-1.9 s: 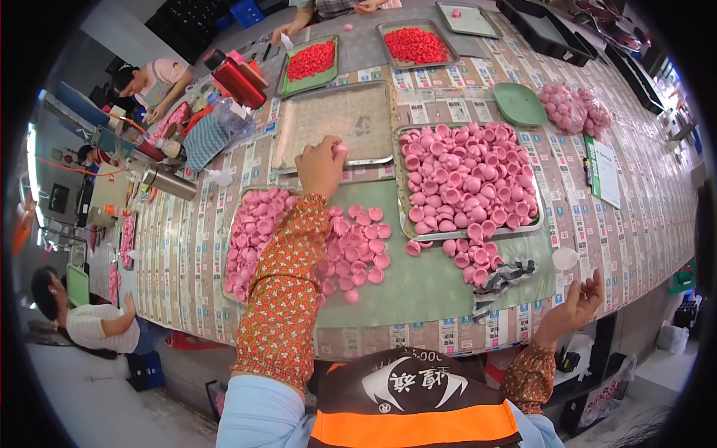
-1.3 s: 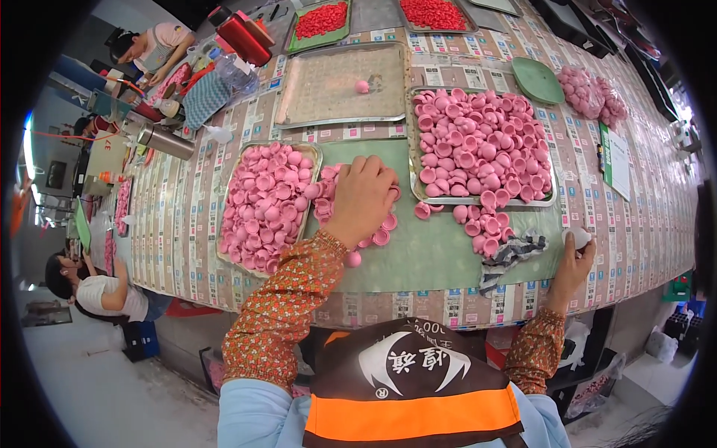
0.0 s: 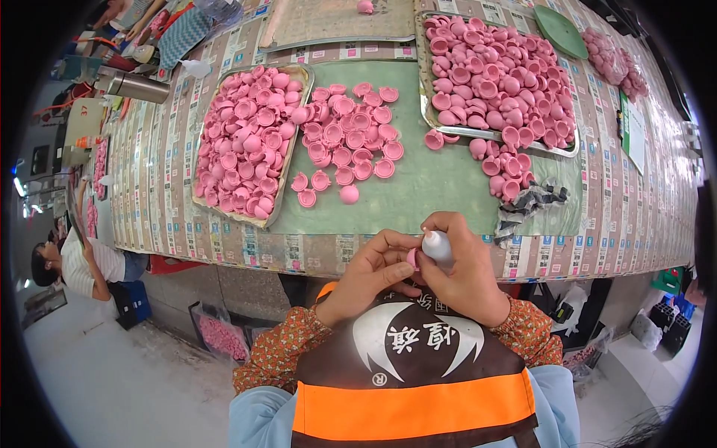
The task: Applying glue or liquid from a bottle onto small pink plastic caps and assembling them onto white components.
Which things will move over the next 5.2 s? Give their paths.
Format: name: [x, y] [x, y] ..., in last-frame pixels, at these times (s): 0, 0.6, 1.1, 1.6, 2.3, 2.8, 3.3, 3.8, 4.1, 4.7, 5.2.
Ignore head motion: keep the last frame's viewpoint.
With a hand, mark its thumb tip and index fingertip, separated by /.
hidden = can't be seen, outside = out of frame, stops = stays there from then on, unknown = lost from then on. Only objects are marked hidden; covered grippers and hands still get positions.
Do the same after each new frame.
translucent white glue bottle: [438, 248] [467, 270] [452, 285] [450, 282] [474, 259] [472, 263] [460, 272] stops
pink plastic half-shell cap: [413, 259] [390, 240] [398, 245] [401, 246] [386, 236] [394, 235] [401, 238] [404, 244] [404, 243] [405, 243] [398, 239]
left hand: [407, 264]/[418, 244] [381, 246]/[394, 220] [389, 254]/[402, 226] [391, 253]/[405, 229] [379, 244]/[389, 217] [374, 236]/[403, 217] [380, 237]/[408, 224] [384, 239]/[412, 233] unknown
right hand: [425, 253]/[433, 225] [455, 286]/[466, 248] [440, 301]/[449, 273] [436, 296]/[447, 271] [456, 283]/[474, 236] [456, 285]/[474, 240] [446, 287]/[459, 252] [441, 289]/[452, 258] [440, 290]/[450, 258] [442, 289]/[451, 259] [446, 288]/[455, 258]

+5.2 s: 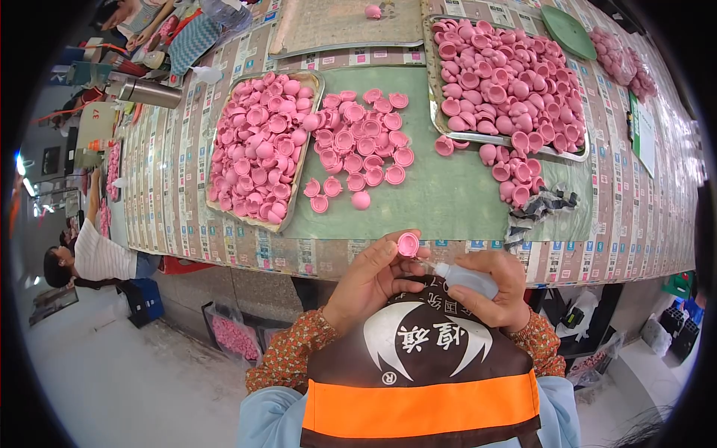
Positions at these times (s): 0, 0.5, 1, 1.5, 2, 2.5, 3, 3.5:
translucent white glue bottle: [468, 280] [466, 280] [470, 279] [479, 269] [584, 215] [591, 196] stops
pink plastic half-shell cap: [408, 244] [409, 245] [411, 247] [398, 241] [403, 241] [413, 246] [420, 249] [426, 250]
left hand: [387, 242]/[414, 234] [390, 244]/[414, 234] [391, 246]/[411, 232] [389, 244]/[406, 223] [384, 238]/[404, 225] [399, 261]/[413, 230] [407, 263]/[426, 233] [412, 254]/[431, 235]
right hand: [455, 294]/[464, 264] [451, 294]/[461, 266] [456, 295]/[465, 264] [470, 284]/[473, 249] [581, 220]/[593, 198] [587, 200]/[604, 192] [482, 261]/[504, 221] [431, 265]/[435, 236]

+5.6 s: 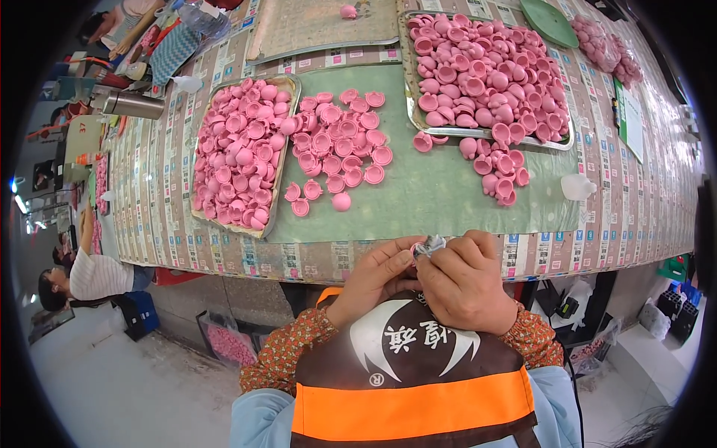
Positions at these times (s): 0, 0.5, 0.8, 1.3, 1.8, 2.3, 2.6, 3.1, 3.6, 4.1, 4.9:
pink plastic half-shell cap: hidden hidden hidden hidden hidden hidden hidden hidden hidden [500, 195] [478, 226]
black and grey striped rag: [432, 244] [487, 232] [438, 257] [424, 261] [543, 225] [444, 254] [431, 249] [522, 218] [534, 219] stops
left hand: [404, 253]/[421, 238] [403, 248]/[423, 237] [404, 251]/[426, 242] [405, 257]/[425, 250] [402, 251]/[429, 249] [400, 250]/[427, 252] [405, 253]/[427, 253] [408, 253]/[432, 250] [394, 243]/[421, 246] [382, 237]/[415, 238] [389, 241]/[414, 233]
right hand: [431, 276]/[424, 264] [505, 234]/[500, 228] [457, 266]/[455, 258] [441, 270]/[436, 261] [559, 217]/[556, 212] [463, 258]/[462, 248] [431, 276]/[426, 267] [542, 216]/[541, 207] [516, 205]/[523, 184] [496, 202]/[506, 182] [494, 232]/[490, 220]

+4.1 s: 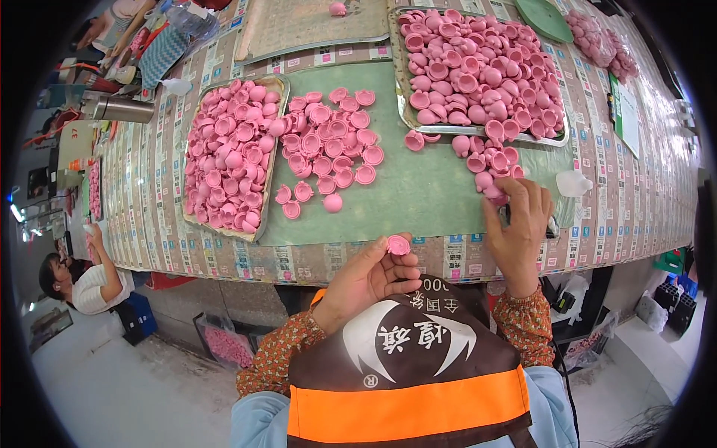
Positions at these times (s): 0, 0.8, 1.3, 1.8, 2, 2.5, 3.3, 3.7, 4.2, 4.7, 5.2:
pink plastic half-shell cap: [398, 245] [402, 245] [411, 249] [416, 253] [418, 254] [419, 254] [422, 256] [421, 256] [406, 253] [394, 247] [398, 247]
pink plastic half-shell cap: [494, 194] [473, 225] [471, 226] [424, 261] [425, 259] [424, 261] [425, 256] [423, 256] [408, 252] [397, 246] [401, 247]
left hand: [375, 238]/[409, 238] [382, 242]/[407, 233] [391, 246]/[415, 234] [402, 254]/[420, 238] [405, 255]/[422, 240] [409, 255]/[424, 242] [411, 256]/[423, 245] [406, 256]/[421, 248] [398, 248]/[420, 245] [375, 234]/[421, 240] [380, 238]/[420, 244]
right hand: [490, 201]/[501, 180] [489, 230]/[484, 219] [472, 230]/[480, 218] [426, 272]/[430, 249] [425, 273]/[431, 249] [424, 276]/[431, 250] [424, 272]/[434, 246] [421, 272]/[435, 249] [411, 270]/[422, 239] [401, 264]/[412, 232] [402, 263]/[410, 234]

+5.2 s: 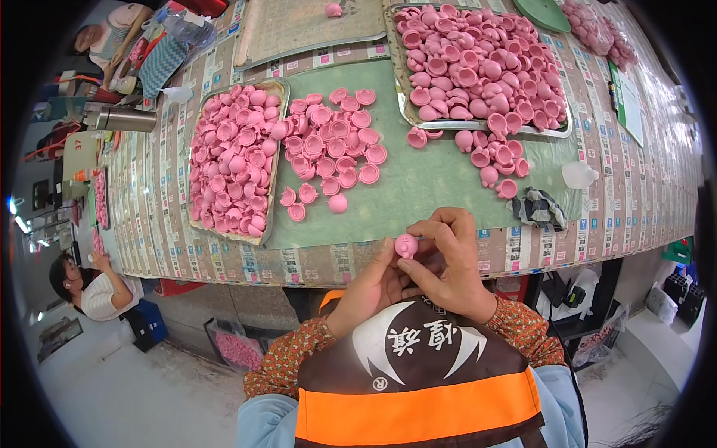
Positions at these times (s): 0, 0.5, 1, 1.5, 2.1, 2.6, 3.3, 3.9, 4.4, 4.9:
pink plastic half-shell cap: [404, 245] [408, 249] [409, 255] [405, 265] stops
pink plastic half-shell cap: [408, 245] [411, 249] [412, 255] [409, 265] stops
left hand: [386, 238]/[427, 242] [393, 249]/[419, 245] [398, 262]/[400, 238] [402, 276]/[397, 250] [405, 278]/[402, 256] [405, 273]/[404, 251] [404, 273]/[404, 257] stops
right hand: [410, 262]/[417, 232] [409, 264]/[417, 231] [412, 270]/[416, 245] [411, 274]/[410, 246] [416, 275]/[414, 256] [417, 273]/[415, 249] [416, 272]/[414, 256] stops

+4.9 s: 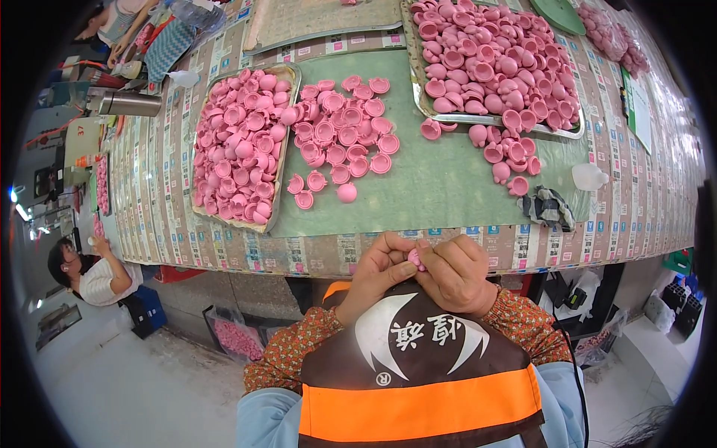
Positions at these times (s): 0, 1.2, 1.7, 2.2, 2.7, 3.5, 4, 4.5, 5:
pink plastic half-shell cap: [414, 259] [417, 253] [417, 255] [416, 254] [410, 241] [409, 249] [408, 242] [411, 252] [414, 256]
pink plastic half-shell cap: [417, 259] [421, 252] [420, 254] [419, 253] [412, 241] [411, 249] [410, 242] [414, 251] [416, 255]
right hand: [425, 265]/[422, 249] [426, 263]/[428, 244] [426, 265]/[426, 251] [427, 261]/[425, 250] [427, 256]/[424, 230] [435, 256]/[425, 237] [410, 259]/[422, 223] [421, 259]/[422, 240] [423, 263]/[424, 244]

